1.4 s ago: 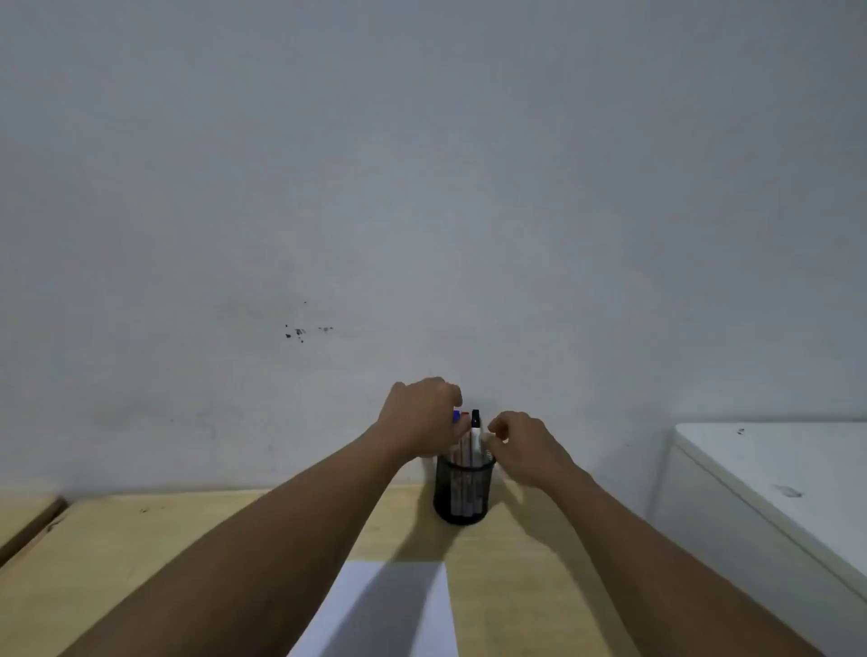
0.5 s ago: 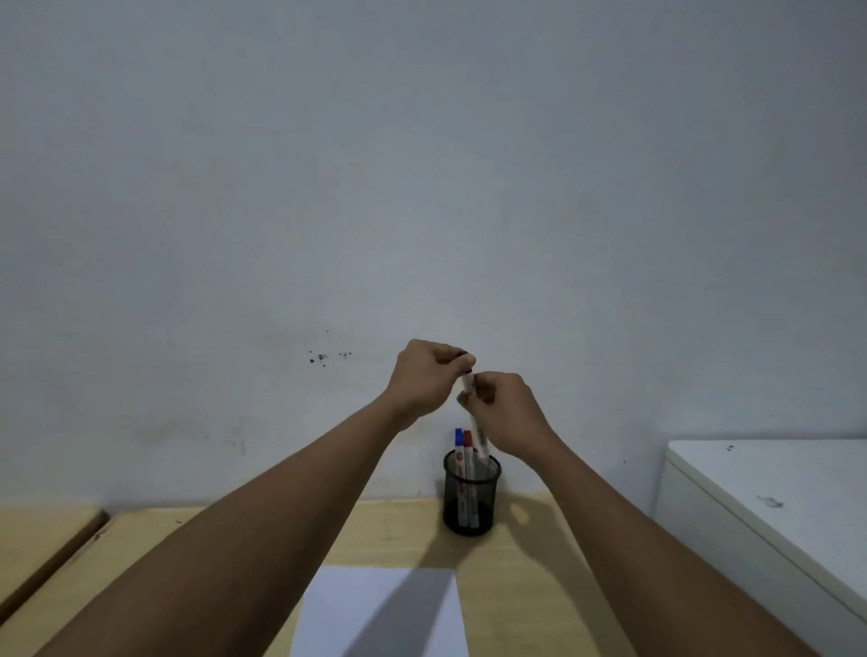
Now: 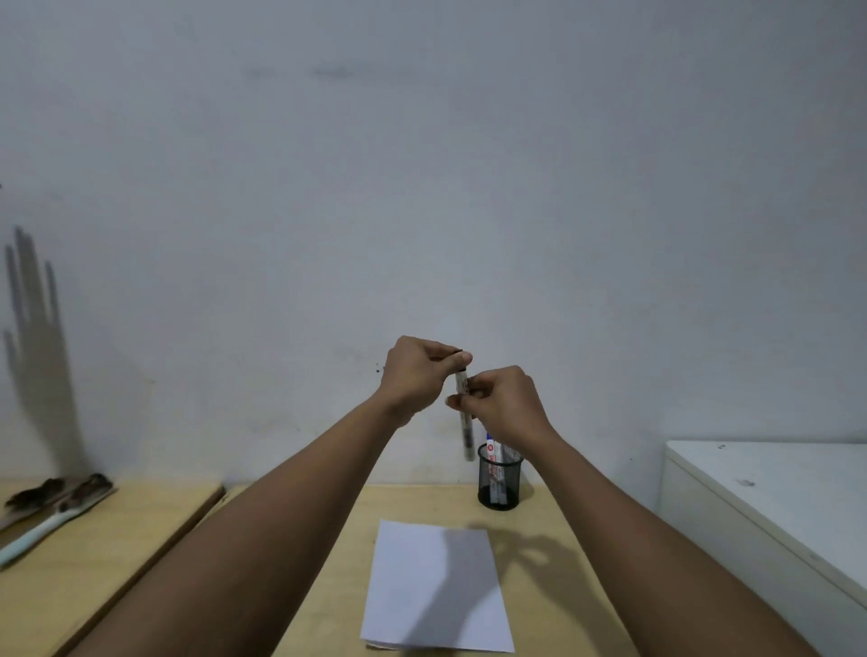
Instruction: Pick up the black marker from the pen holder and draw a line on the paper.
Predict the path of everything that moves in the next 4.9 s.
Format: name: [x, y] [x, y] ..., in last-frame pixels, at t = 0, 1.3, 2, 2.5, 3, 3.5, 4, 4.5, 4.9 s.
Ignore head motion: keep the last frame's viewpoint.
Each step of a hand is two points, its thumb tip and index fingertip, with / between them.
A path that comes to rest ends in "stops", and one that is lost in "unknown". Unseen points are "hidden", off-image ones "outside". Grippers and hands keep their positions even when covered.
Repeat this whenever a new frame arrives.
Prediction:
black marker with white barrel: [465, 413] [420, 486] [411, 492] [407, 494] [409, 496] [437, 469] [476, 432] [525, 388] [519, 384]
black marker cap: [461, 362] [353, 517] [353, 520] [353, 520] [353, 520] [349, 517] [421, 449] [479, 402] [505, 372]
left hand: [468, 356]/[464, 355] [359, 515]/[351, 501] [386, 580]/[384, 541] [386, 583]/[380, 544] [385, 584]/[377, 547] [356, 518]/[357, 516] [416, 455]/[422, 448] [474, 401]/[479, 404] [510, 367]/[505, 359]
right hand: [449, 399]/[461, 403] [419, 484]/[415, 467] [389, 498]/[394, 514] [382, 501]/[388, 518] [386, 502]/[389, 518] [411, 468]/[409, 482] [446, 428]/[439, 447] [504, 382]/[495, 416] [511, 390]/[516, 378]

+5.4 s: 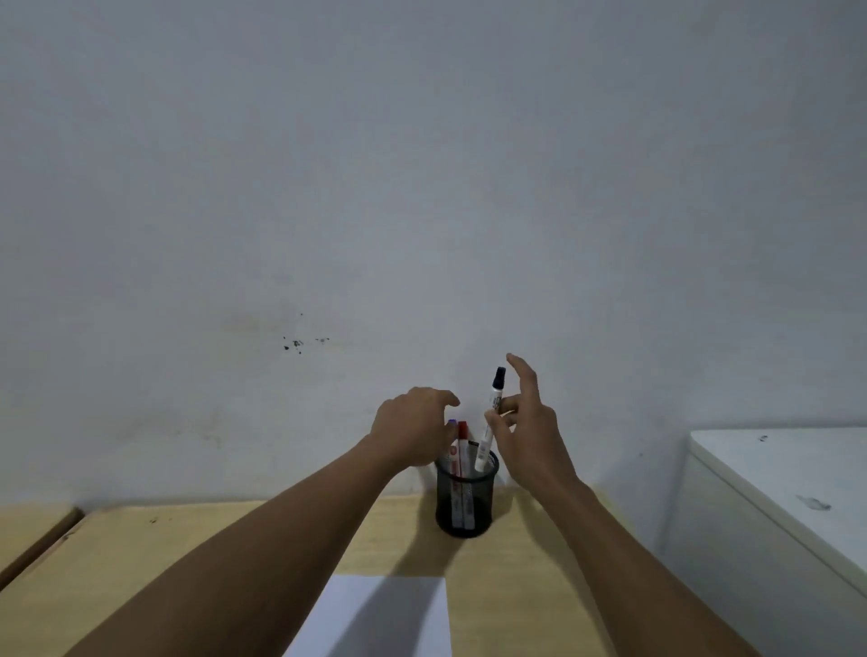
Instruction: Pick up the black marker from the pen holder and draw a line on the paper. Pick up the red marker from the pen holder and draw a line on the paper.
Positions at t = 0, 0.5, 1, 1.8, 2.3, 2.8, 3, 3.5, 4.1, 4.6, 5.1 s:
black marker with white barrel: [490, 421] [479, 469] [471, 475] stops
red marker with white barrel: [465, 474] [466, 477] [460, 420] [368, 503] [372, 507] [386, 532] [367, 525] [339, 537] [337, 539] [340, 540] [381, 512]
black marker cap: [499, 378] [479, 428] [474, 428] [466, 427] stops
red marker cap: [462, 429] [464, 431] [438, 378] [290, 484] [246, 510] [245, 598] [240, 599] [239, 601] [239, 601] [239, 601] [237, 586]
left hand: [458, 419]/[460, 395] [465, 425]/[467, 420] [448, 376]/[443, 369] [271, 473]/[286, 469] [235, 492]/[239, 493] [236, 593]/[237, 593] [243, 594]/[232, 562] outside/[285, 628] outside/[276, 651] outside/[277, 649] [240, 583]/[246, 587]
right hand: [490, 410]/[506, 354] [480, 443]/[475, 415] [480, 393]/[473, 400] [322, 492]/[311, 497] [332, 511]/[329, 494] [342, 552]/[349, 537] [322, 545]/[331, 537] [300, 551]/[299, 567] [295, 555]/[299, 572] [296, 562]/[297, 576] [336, 521]/[328, 538]

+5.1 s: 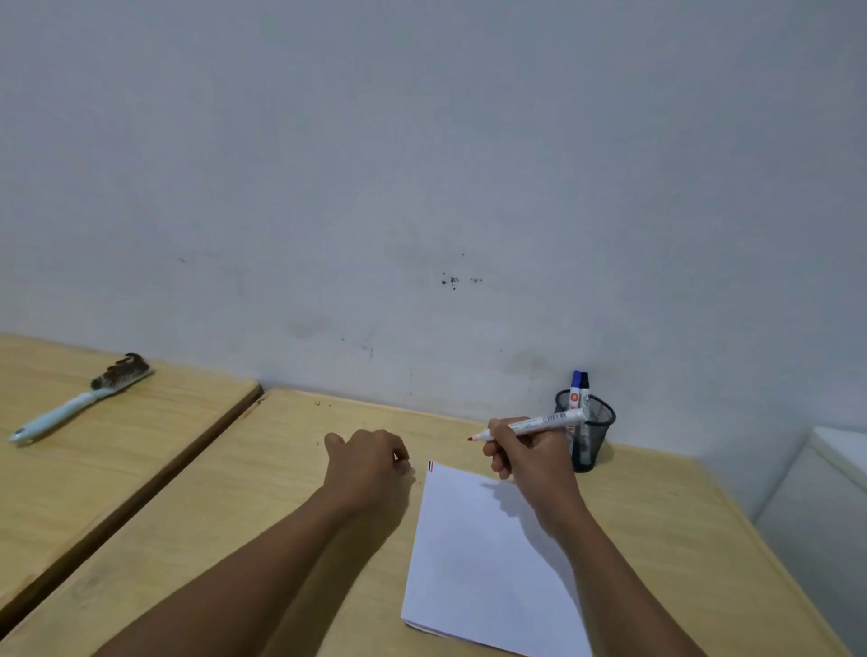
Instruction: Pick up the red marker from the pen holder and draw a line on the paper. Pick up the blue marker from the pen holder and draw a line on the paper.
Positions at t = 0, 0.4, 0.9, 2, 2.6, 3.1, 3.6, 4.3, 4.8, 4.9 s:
red marker with white barrel: [528, 425] [601, 416] [748, 398] [769, 384] [670, 345] [644, 340] [608, 399] [591, 414] stops
blue marker with white barrel: [573, 412] [573, 412] [573, 412] [573, 412] [573, 412] [573, 412] [577, 413] [578, 372] [636, 333] [630, 353]
red marker cap: [400, 458] [476, 407] [621, 403] [642, 387] [638, 317] [662, 303] [614, 366] [595, 379] stops
blue marker cap: [576, 379] [576, 379] [576, 379] [576, 379] [576, 379] [576, 379] [579, 376] [564, 337] [556, 309] [547, 326]
left hand: [406, 455]/[407, 460] [464, 387]/[476, 406] [625, 393]/[635, 400] [643, 373]/[655, 398] [669, 316]/[655, 304] [598, 341]/[587, 324] [590, 379]/[576, 363] [578, 336]/[569, 325] [582, 298]/[570, 302] [574, 318]/[562, 322]
right hand: [495, 423]/[487, 435] [554, 401]/[533, 418] [664, 374]/[632, 406] [693, 357]/[657, 392] [638, 341]/[649, 331] [643, 331]/[675, 275] [606, 384]/[613, 354] [615, 364]/[617, 342] [624, 310]/[588, 326] [610, 323]/[589, 340]

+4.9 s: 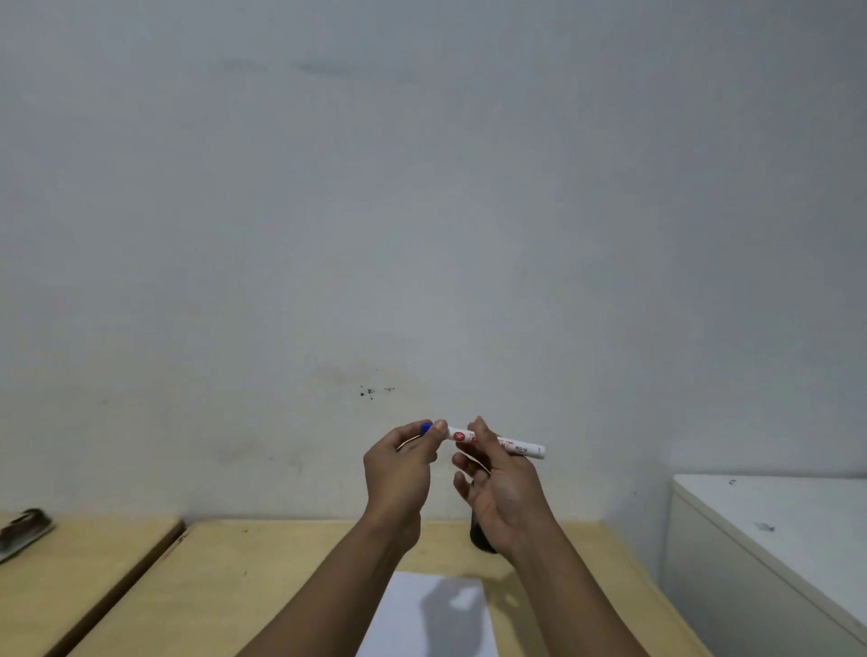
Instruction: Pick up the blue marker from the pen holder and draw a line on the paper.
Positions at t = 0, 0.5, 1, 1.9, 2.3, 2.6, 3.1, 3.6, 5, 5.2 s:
blue marker with white barrel: [484, 440] [466, 460] [464, 503] [417, 533] [401, 537] [405, 537] [402, 539] [401, 540] [522, 454] [537, 440]
blue marker cap: [428, 428] [404, 453] [320, 545] [314, 580] [312, 594] [312, 594] [312, 594] [312, 594] [447, 482] [476, 469]
left hand: [444, 420]/[439, 423] [399, 436]/[410, 451] [333, 542]/[328, 529] [369, 633]/[370, 593] [362, 651]/[363, 618] [362, 656]/[364, 619] [363, 655]/[365, 616] [363, 656]/[365, 616] [442, 484]/[447, 481] [470, 465]/[478, 464]
right hand: [470, 420]/[459, 434] [438, 461]/[436, 453] [430, 514]/[437, 498] [388, 537]/[384, 548] [372, 544]/[373, 569] [374, 545]/[374, 567] [372, 548]/[375, 575] [371, 555]/[378, 577] [486, 451]/[473, 471] [498, 438]/[485, 466]

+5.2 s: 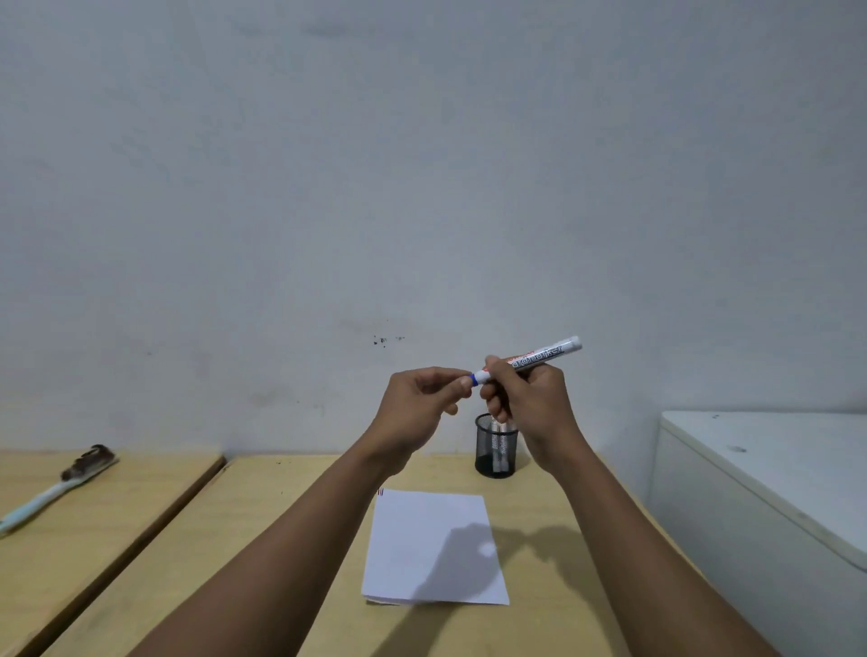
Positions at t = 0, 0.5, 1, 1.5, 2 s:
blue marker with white barrel: [526, 360] [529, 330] [523, 332] [492, 356] [522, 360]
blue marker cap: [471, 381] [467, 344] [467, 336] [465, 346] [530, 333]
left hand: [467, 377]/[474, 378] [460, 329]/[476, 358] [465, 325]/[473, 335] [477, 344]/[474, 336] [488, 390]/[476, 362]
right hand: [490, 356]/[479, 379] [489, 323]/[479, 342] [489, 320]/[472, 336] [483, 355]/[494, 341] [522, 350]/[527, 332]

